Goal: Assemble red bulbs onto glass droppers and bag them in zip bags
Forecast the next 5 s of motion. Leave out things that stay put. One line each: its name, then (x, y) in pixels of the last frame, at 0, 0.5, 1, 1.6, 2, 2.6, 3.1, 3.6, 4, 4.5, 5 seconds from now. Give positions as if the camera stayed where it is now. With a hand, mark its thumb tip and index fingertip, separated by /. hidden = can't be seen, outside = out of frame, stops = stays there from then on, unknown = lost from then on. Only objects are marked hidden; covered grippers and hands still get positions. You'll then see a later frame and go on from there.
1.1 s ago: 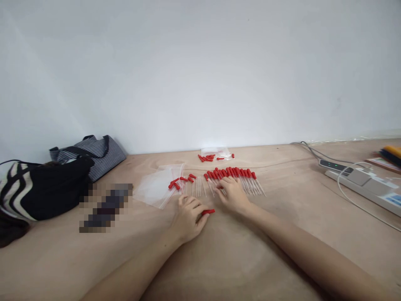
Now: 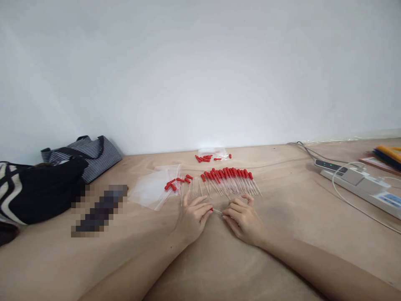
red rubber bulb: (211, 210) (210, 213) (209, 214) (208, 212) (208, 186) (204, 177) hidden hidden hidden hidden hidden
clear glass dropper tube: (220, 212) (220, 214) (218, 214) (216, 212) (216, 192) hidden hidden hidden hidden hidden hidden
red rubber bulb: (174, 188) (174, 188) (174, 188) (174, 188) (174, 188) (174, 188) (174, 189) (207, 220) (205, 219) (206, 211) (207, 209)
clear glass dropper tube: hidden hidden hidden hidden hidden hidden hidden (212, 206) (225, 210) (226, 208) (219, 209)
left hand: (210, 210)/(215, 210) (210, 212)/(215, 215) (211, 213)/(214, 217) (209, 211)/(212, 216) (191, 196)/(191, 187) (172, 190)/(171, 188) (173, 189)/(177, 187) (206, 217)/(209, 221) (202, 219)/(212, 220) (205, 212)/(207, 213) (206, 211)/(210, 210)
right hand: (226, 215)/(224, 218) (231, 214)/(223, 216) (225, 213)/(222, 216) (220, 211)/(217, 213) (217, 194)/(219, 202) (206, 182)/(208, 185) (202, 187)/(204, 187) (221, 209)/(222, 213) (229, 215)/(232, 210) (230, 208)/(231, 209) (225, 211)/(222, 213)

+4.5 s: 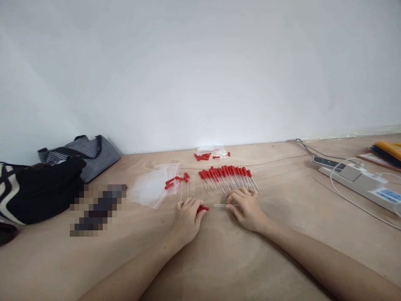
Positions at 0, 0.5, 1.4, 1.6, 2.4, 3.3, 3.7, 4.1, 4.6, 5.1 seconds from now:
red rubber bulb: (204, 209) (205, 207) (204, 214) (204, 217) (204, 212) (208, 175) hidden hidden hidden hidden
clear glass dropper tube: (224, 206) (217, 207) (216, 213) (217, 215) (218, 213) hidden hidden hidden hidden hidden
red rubber bulb: (169, 186) (169, 186) (169, 186) (169, 186) (169, 186) (169, 186) (169, 186) (167, 184) (202, 208) (205, 207)
clear glass dropper tube: hidden hidden hidden hidden hidden hidden hidden (194, 184) (222, 209) (220, 209)
left hand: (203, 210)/(205, 211) (204, 209)/(208, 208) (208, 215)/(209, 218) (209, 218)/(210, 220) (207, 215)/(207, 214) (174, 193)/(172, 187) (166, 187)/(166, 183) (168, 187)/(167, 187) (198, 211)/(201, 210) (207, 208)/(209, 209)
right hand: (228, 205)/(229, 207) (223, 208)/(220, 211) (222, 213)/(220, 217) (221, 214)/(222, 219) (219, 212)/(218, 212) (211, 179)/(214, 179) (193, 184)/(198, 186) (196, 185)/(199, 186) (232, 209)/(232, 211) (226, 207)/(224, 210)

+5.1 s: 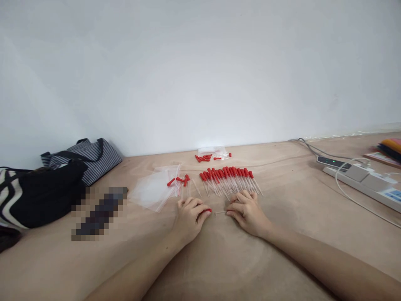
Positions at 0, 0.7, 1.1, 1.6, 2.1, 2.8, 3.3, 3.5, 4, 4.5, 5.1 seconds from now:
red rubber bulb: (206, 211) (206, 210) (206, 214) (207, 218) (201, 214) (198, 180) hidden hidden hidden hidden hidden
clear glass dropper tube: (222, 212) (219, 211) (219, 214) (219, 217) (215, 214) (203, 188) hidden hidden hidden hidden hidden
red rubber bulb: (171, 181) (171, 181) (171, 181) (171, 181) (171, 181) (171, 181) (171, 181) (169, 179) (204, 214) (208, 211) (206, 207)
left hand: (208, 211)/(211, 211) (209, 211)/(211, 213) (209, 215)/(211, 218) (212, 218)/(211, 221) (208, 215)/(207, 216) (172, 191)/(172, 188) (170, 183)/(169, 185) (168, 182)/(167, 183) (202, 215)/(204, 215) (207, 211)/(210, 211) (206, 210)/(210, 208)
right hand: (228, 210)/(227, 213) (225, 214)/(223, 217) (227, 214)/(222, 217) (223, 214)/(225, 222) (221, 215)/(220, 215) (203, 189)/(205, 194) (197, 187)/(200, 187) (197, 185)/(197, 188) (231, 209)/(234, 211) (227, 209)/(226, 210) (225, 207)/(224, 209)

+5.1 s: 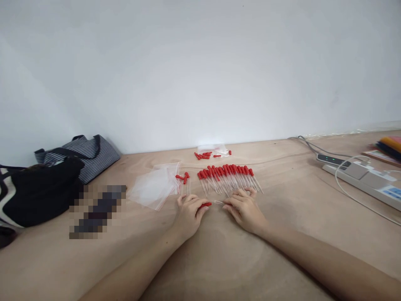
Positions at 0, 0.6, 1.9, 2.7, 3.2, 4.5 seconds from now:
red rubber bulb: (206, 205) (206, 207) (209, 215) (200, 210) (203, 213) hidden
clear glass dropper tube: (220, 202) (218, 207) (218, 215) (218, 205) (218, 210) hidden
left hand: (206, 207)/(210, 206) (209, 208)/(211, 208) (212, 215)/(212, 219) (207, 211)/(206, 212) (209, 212)/(209, 216) (173, 189)/(173, 188)
right hand: (226, 205)/(224, 206) (222, 209)/(220, 211) (220, 214)/(223, 219) (224, 217)/(220, 203) (224, 208)/(223, 213) (207, 187)/(210, 191)

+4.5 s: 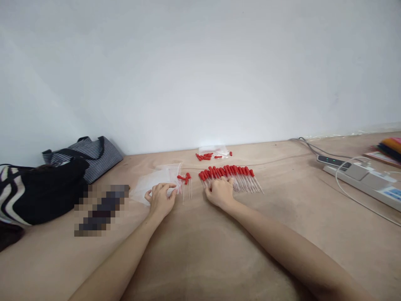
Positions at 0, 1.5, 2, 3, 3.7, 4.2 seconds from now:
red rubber bulb: (181, 177) (187, 204) (187, 205) (210, 202) (212, 200) (212, 205)
clear glass dropper tube: hidden hidden (192, 186) (224, 199) (222, 200) (219, 205)
left hand: (174, 189)/(175, 187) (184, 193)/(181, 198) (186, 191)/(185, 199) (210, 204)/(213, 199) (212, 202)/(215, 203) (214, 206)/(215, 209)
right hand: (208, 187)/(211, 191) (224, 199)/(226, 204) (220, 197)/(221, 200) (230, 201)/(222, 200) (227, 203)/(220, 201) (232, 206)/(219, 204)

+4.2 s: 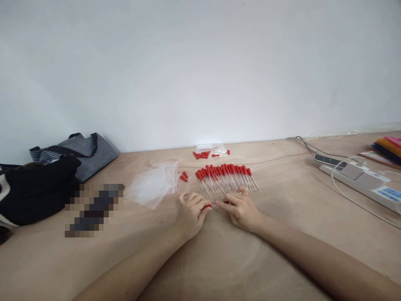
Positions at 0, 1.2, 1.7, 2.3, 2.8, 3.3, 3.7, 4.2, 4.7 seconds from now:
red rubber bulb: (208, 206) (210, 208) (209, 207) (207, 204) (210, 182) hidden hidden hidden hidden
red rubber bulb: (184, 179) (184, 179) (184, 179) (184, 179) (184, 179) (185, 179) (190, 190) (186, 201) (196, 206)
clear glass dropper tube: hidden hidden hidden hidden (189, 190) (189, 190) (189, 190) (197, 194) (224, 214)
left hand: (210, 206)/(212, 209) (213, 207)/(215, 211) (213, 206)/(214, 210) (210, 204)/(211, 207) (180, 187)/(182, 184) (183, 178)/(186, 180) (188, 189)/(189, 190) (185, 201)/(187, 202) (197, 206)/(198, 206)
right hand: (229, 205)/(215, 204) (223, 207)/(217, 210) (218, 206)/(215, 208) (217, 205)/(216, 206) (212, 185)/(210, 185) (206, 186)/(206, 186) (211, 192)/(212, 194) (198, 201)/(202, 203) (236, 209)/(238, 213)

